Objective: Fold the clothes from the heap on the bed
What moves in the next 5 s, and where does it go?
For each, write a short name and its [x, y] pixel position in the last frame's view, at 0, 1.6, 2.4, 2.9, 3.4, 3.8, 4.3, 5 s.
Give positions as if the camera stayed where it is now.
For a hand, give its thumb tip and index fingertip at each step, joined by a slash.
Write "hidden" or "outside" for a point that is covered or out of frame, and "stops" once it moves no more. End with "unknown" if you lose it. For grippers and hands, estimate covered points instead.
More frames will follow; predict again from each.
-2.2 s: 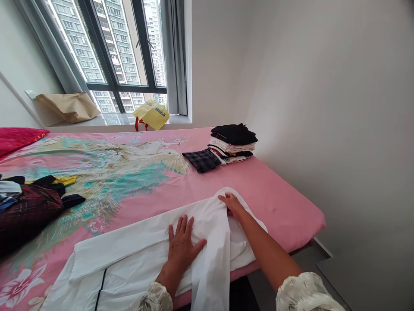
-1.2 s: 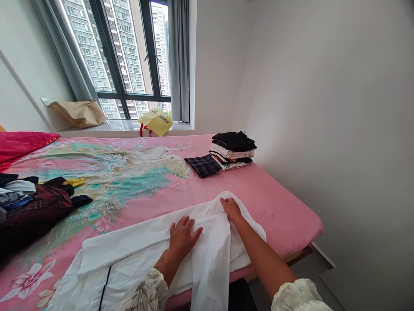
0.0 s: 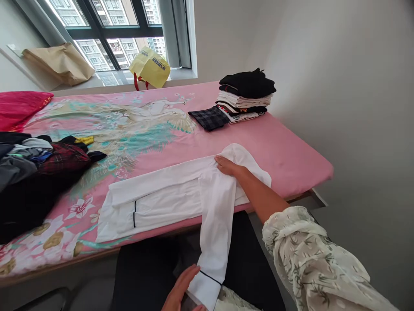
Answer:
left hand: [202, 305]/[200, 270] [125, 200]/[138, 201] [129, 194]/[129, 196] [119, 199]/[118, 201] [115, 207]/[111, 206] [133, 214]/[139, 199] [126, 195]/[134, 189] [127, 194]/[123, 191]

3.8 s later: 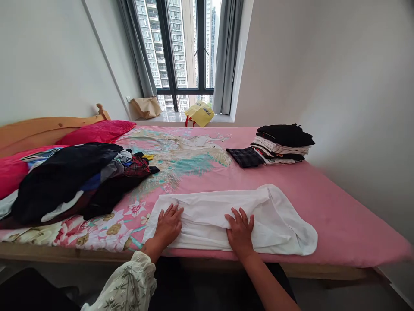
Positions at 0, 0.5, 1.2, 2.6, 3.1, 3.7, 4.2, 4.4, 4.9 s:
white shirt with black trim: [226, 222] [231, 223] [230, 220] [219, 219] [219, 218] [218, 218] [218, 218] [217, 221] [214, 218]
left hand: [178, 222]/[184, 210] [175, 204]/[181, 201] [176, 203]/[173, 200] [232, 223]/[228, 206] [200, 208]/[195, 198] [184, 192]/[184, 195] [198, 201]/[202, 197] [201, 207]/[199, 196] unknown
right hand: [233, 228]/[226, 217] [234, 229]/[228, 217] [234, 228]/[230, 214] [257, 189]/[257, 193] [243, 201]/[240, 196] [256, 189]/[254, 192] [221, 195]/[219, 191] [228, 203]/[233, 195] [279, 200]/[290, 193]

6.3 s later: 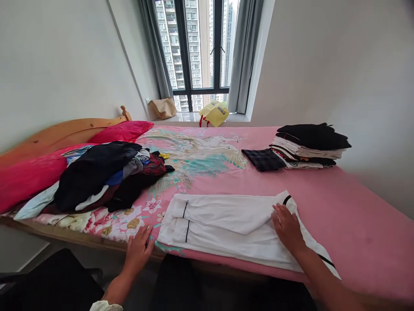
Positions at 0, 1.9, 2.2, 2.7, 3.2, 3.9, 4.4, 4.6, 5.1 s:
white shirt with black trim: [239, 230] [242, 228] [252, 228] [253, 227] [251, 228] stops
left hand: [152, 237]/[153, 227] [185, 199]/[191, 193] [205, 200]/[209, 194] [210, 206]/[213, 199] [212, 214]/[214, 205] [203, 218]/[210, 209] [202, 215]/[208, 208] [212, 229]/[214, 215] [218, 247]/[220, 227]
right hand: [273, 214]/[271, 206] [198, 200]/[192, 194] [212, 202]/[199, 193] [216, 221]/[197, 209] [201, 265]/[195, 268] [212, 243]/[213, 228] [194, 272]/[191, 251] [184, 275]/[180, 276] [195, 222]/[195, 210]

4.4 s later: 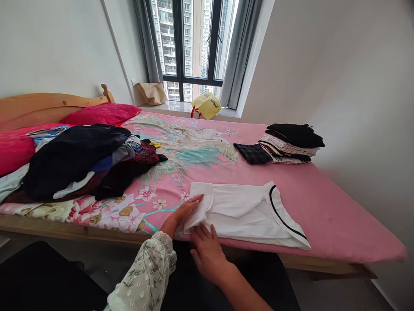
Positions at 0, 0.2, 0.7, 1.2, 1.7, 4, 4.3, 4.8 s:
white shirt with black trim: [243, 213] [245, 213] [243, 214] [243, 213] [243, 213] [239, 205] [237, 208] [237, 208]
left hand: [199, 203]/[204, 197] [208, 215]/[209, 203] [213, 231]/[216, 213] [210, 236]/[214, 221] [210, 238]/[213, 219] [202, 192]/[204, 188] [202, 201]/[200, 198] [202, 201]/[199, 198]
right hand: [193, 253]/[189, 235] [186, 255]/[181, 257] [192, 209]/[191, 198] [215, 184]/[219, 184] [209, 185]/[209, 181] [207, 201]/[209, 190] [220, 195]/[218, 187] [231, 189]/[229, 183]

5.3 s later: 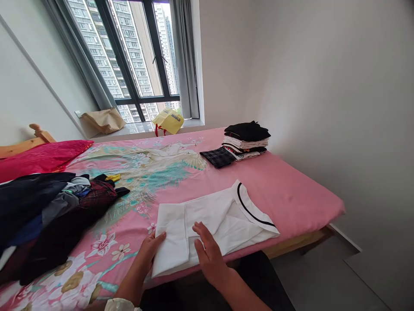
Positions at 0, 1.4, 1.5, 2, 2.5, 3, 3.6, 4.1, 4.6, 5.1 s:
white shirt with black trim: [210, 226] [239, 209] [239, 210] [239, 212] [238, 211] [238, 213] [239, 213] [239, 214] [253, 223] [224, 210]
left hand: [170, 234]/[169, 228] [249, 212]/[248, 200] [249, 213]/[249, 200] [243, 196]/[244, 191] unknown
right hand: [197, 243]/[193, 228] [256, 205]/[241, 195] unknown

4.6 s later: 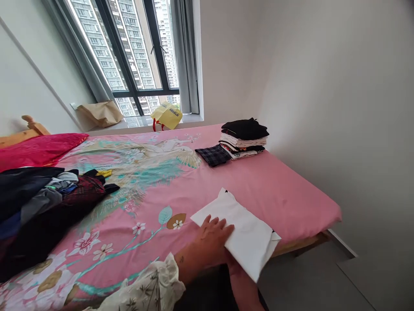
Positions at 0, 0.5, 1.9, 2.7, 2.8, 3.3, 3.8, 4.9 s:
white shirt with black trim: [238, 232] [209, 215] [200, 233] stops
left hand: [225, 245]/[235, 232] [220, 242]/[223, 236] [162, 253]/[163, 245] [185, 227]/[188, 214] [186, 219]/[183, 207] [168, 226]/[166, 217] [177, 215]/[170, 207] [166, 255]/[165, 248]

